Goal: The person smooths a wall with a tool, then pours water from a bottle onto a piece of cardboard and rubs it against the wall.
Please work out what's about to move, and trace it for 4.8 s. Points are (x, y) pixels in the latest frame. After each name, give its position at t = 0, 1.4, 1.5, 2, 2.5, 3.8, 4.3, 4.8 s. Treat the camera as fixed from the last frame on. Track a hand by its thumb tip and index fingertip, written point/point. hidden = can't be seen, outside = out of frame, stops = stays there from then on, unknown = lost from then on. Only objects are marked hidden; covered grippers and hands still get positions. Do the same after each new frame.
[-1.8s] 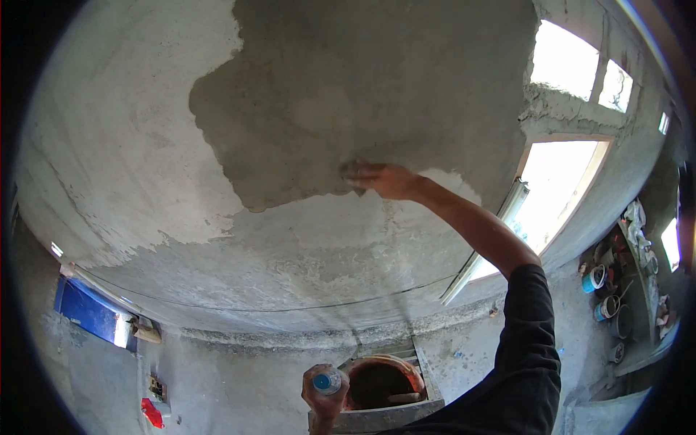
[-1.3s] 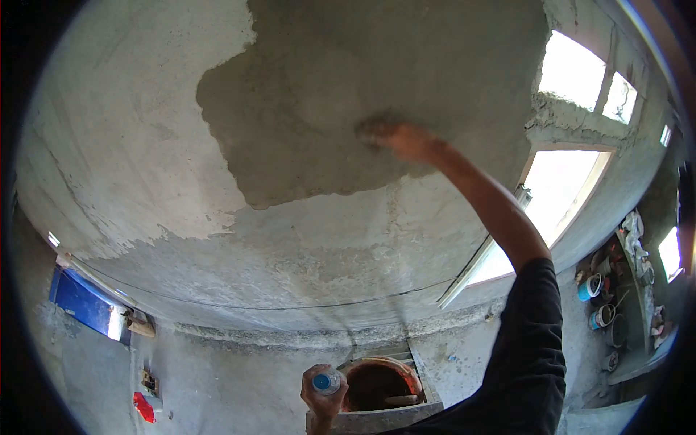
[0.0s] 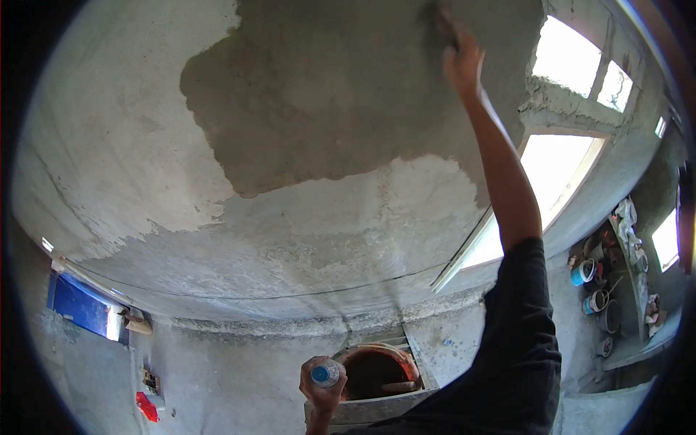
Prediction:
clear plastic water bottle with blue cap: (326, 374) (330, 372) (332, 373) (337, 379) (384, 388) (403, 388) (441, 383) (408, 403)
cement-stained brown cardboard piece: (446, 30) (403, 58) (380, 161) (448, 325) (435, 356) (459, 361) (477, 382) (458, 383)
left hand: (341, 371)/(323, 362) (346, 370)/(327, 360) (350, 372)/(330, 362) (349, 376)/(319, 363) (401, 394)/(388, 369) (409, 400)/(407, 368) (435, 394)/(454, 363) (420, 414)/(417, 387)
right hand: (445, 51)/(443, 17) (409, 83)/(400, 57) (385, 167)/(372, 149) (449, 321)/(445, 316) (435, 353)/(432, 350) (471, 357)/(463, 350) (489, 380)/(488, 374) (452, 385)/(462, 375)

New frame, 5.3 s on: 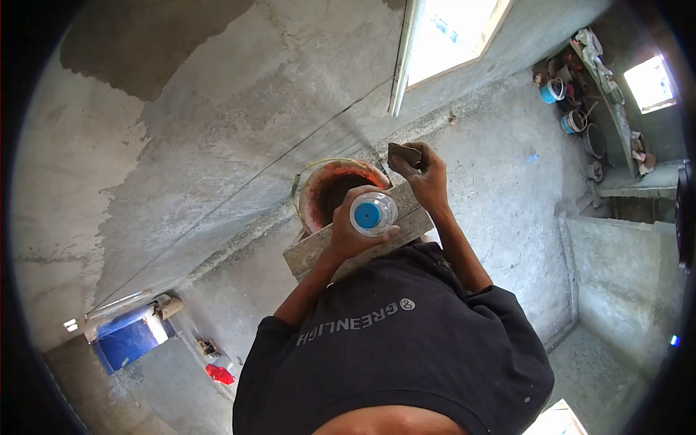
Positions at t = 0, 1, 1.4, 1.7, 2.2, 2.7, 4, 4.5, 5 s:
clear plastic water bottle with blue cap: (373, 213) (379, 221) (379, 221) (379, 221) (379, 221) (379, 221) (379, 221) (379, 221) (395, 162)
cement-stained brown cardboard piece: (403, 158) (353, 150) (357, 157) (356, 160) (351, 133) (356, 142) (361, 142) (399, 147) (432, 142)
left hand: (397, 232)/(377, 190) (343, 144)/(345, 141) (335, 152)/(337, 149) (339, 146)/(339, 142) (332, 139)/(334, 136) (340, 143)/(327, 127) (347, 148)/(335, 120) (366, 231)/(366, 187) (401, 186)/(392, 138)
right hand: (398, 160)/(401, 148) (357, 162)/(354, 137) (365, 129)/(364, 124) (361, 121)/(355, 117) (369, 137)/(369, 118) (366, 149)/(368, 112) (376, 139)/(377, 114) (403, 136)/(396, 130) (434, 139)/(425, 132)

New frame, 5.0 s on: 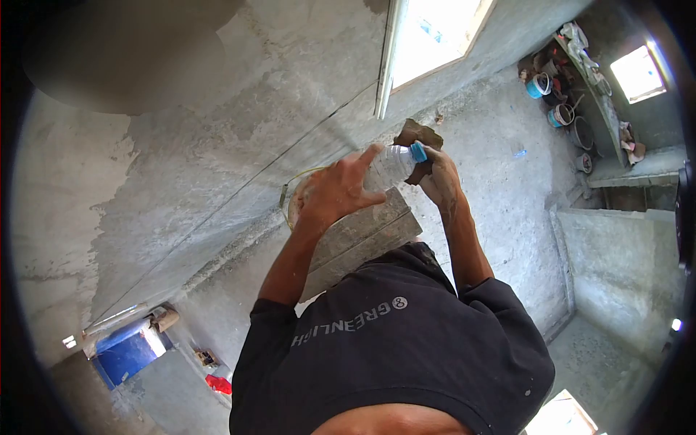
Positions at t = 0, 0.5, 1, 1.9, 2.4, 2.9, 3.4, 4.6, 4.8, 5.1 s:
clear plastic water bottle with blue cap: (381, 171) (370, 149) (378, 142) (232, 219) (248, 239) (264, 256) stops
cement-stained brown cardboard piece: (418, 148) (427, 153) (439, 146) (424, 152) outside outside outside outside outside outside
left hand: (388, 194)/(377, 146) (378, 169)/(391, 127) (386, 162)/(398, 121) (247, 204)/(226, 210) unknown
right hand: (420, 144)/(411, 137) (434, 143)/(427, 137) (438, 138)/(436, 130) (423, 141)/(424, 135) outside outside outside outside (225, 6)/outside outside

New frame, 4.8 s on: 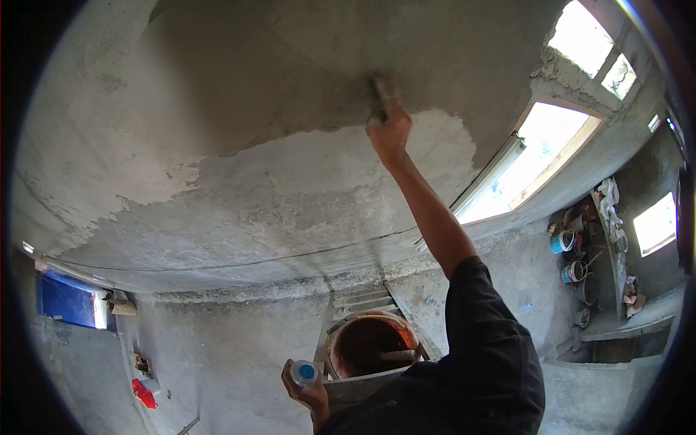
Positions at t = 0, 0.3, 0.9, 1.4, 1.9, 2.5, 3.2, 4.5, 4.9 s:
clear plastic water bottle with blue cap: (304, 374) (303, 374) (304, 374) (298, 375) (315, 335) (339, 334) (340, 338) (335, 342) (336, 341)
cement-stained brown cardboard piece: (380, 98) (409, 40) (417, 56) (418, 54) (437, 40) (411, 80) (433, 57) (387, 83) (385, 61)
left hand: (317, 368)/(290, 362) (314, 368)/(290, 363) (315, 369)/(290, 362) (309, 366)/(286, 363) (333, 323)/(294, 314) (363, 327)/(329, 312) (361, 332)/(330, 314) (355, 338)/(327, 321) (357, 337)/(327, 322)
right hand: (380, 109)/(381, 77) (413, 54)/(424, 23) (413, 69)/(412, 40) (416, 69)/(411, 38) (419, 55)/(426, 21) (404, 96)/(392, 67) (419, 72)/(426, 42) (395, 87)/(394, 56) (389, 78)/(388, 45)

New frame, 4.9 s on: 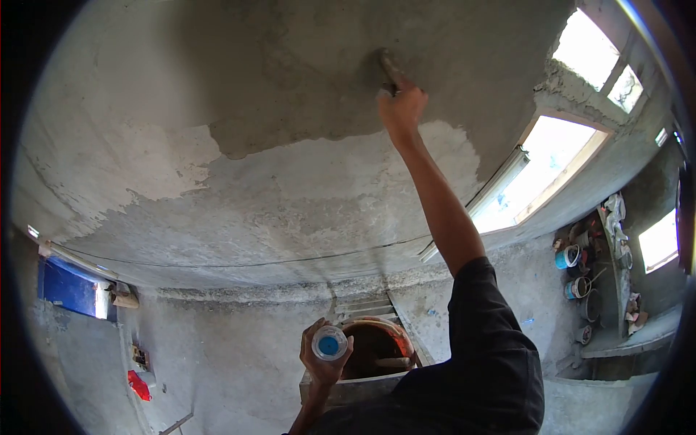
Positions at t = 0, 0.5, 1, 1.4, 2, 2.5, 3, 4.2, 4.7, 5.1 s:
clear plastic water bottle with blue cap: (329, 343) (332, 345) (334, 346) (331, 345) (340, 308) (349, 283) (356, 276) (265, 312) (248, 363) (258, 367)
cement-stained brown cardboard piece: (388, 74) (356, 135) (391, 231) (387, 276) (397, 301) (414, 292) (413, 292) (452, 160) (346, 130) (372, 83)
left hand: (351, 340)/(323, 323) (352, 342)/(325, 325) (354, 343)/(328, 326) (349, 341)/(322, 324) (351, 319)/(348, 284) (361, 291)/(374, 263) (367, 276)/(383, 260) (279, 305)/(254, 299) (257, 355)/(233, 355) (268, 361)/(243, 360)
right hand: (392, 90)/(391, 58) (364, 145)/(351, 121) (399, 213)/(390, 214) (389, 266)/(390, 259) (402, 297)/(390, 288) (413, 284)/(409, 278) (413, 285)/(408, 280) (449, 156)/(449, 147) (358, 130)/(339, 115) (369, 102)/(355, 81)

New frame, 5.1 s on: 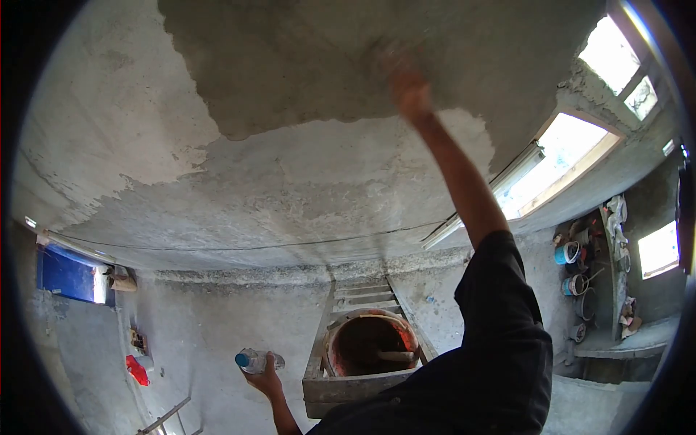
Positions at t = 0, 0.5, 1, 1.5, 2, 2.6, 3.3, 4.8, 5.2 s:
clear plastic water bottle with blue cap: (259, 361) (257, 360) (259, 357) (262, 356) (262, 355) (255, 336) (276, 331) (289, 329) (291, 329)
cement-stained brown cardboard piece: (391, 63) (443, 12) (458, 32) (416, 111) (383, 136) (415, 108) (458, 53) (453, 99) (398, 130)
left hand: (269, 355)/(244, 354) (267, 354)/(242, 352) (269, 351)/(244, 350) (272, 350)/(246, 348) (272, 349)/(246, 347) (270, 330)/(240, 321) (298, 326)/(266, 310) (313, 326)/(281, 309) (313, 326)/(281, 310)
right hand: (387, 83)/(374, 59) (431, 33)/outside (448, 55)/(455, 19) (425, 116)/(432, 96) (398, 137)/(382, 114) (421, 116)/(427, 82) (442, 73)/(453, 40) (454, 111)/(459, 80) (408, 137)/(392, 115)

